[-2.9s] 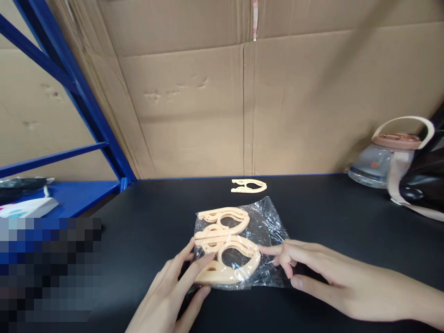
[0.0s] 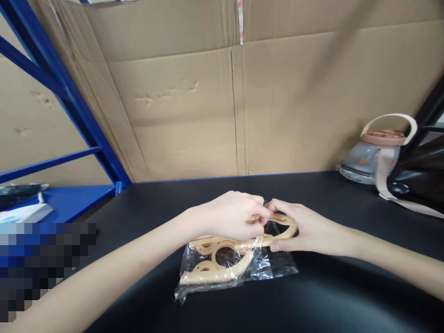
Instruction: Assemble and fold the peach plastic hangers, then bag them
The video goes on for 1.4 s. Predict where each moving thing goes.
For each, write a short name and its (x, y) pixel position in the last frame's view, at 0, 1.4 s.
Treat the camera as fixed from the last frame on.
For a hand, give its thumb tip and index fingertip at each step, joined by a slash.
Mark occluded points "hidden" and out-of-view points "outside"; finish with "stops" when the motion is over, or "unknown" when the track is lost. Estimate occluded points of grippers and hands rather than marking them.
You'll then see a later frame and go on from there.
folded peach plastic hanger: (272, 228) (234, 238)
left hand: (258, 226)/(254, 232) (194, 300)/(223, 213)
right hand: (271, 249)/(271, 224) (267, 230)/(260, 211)

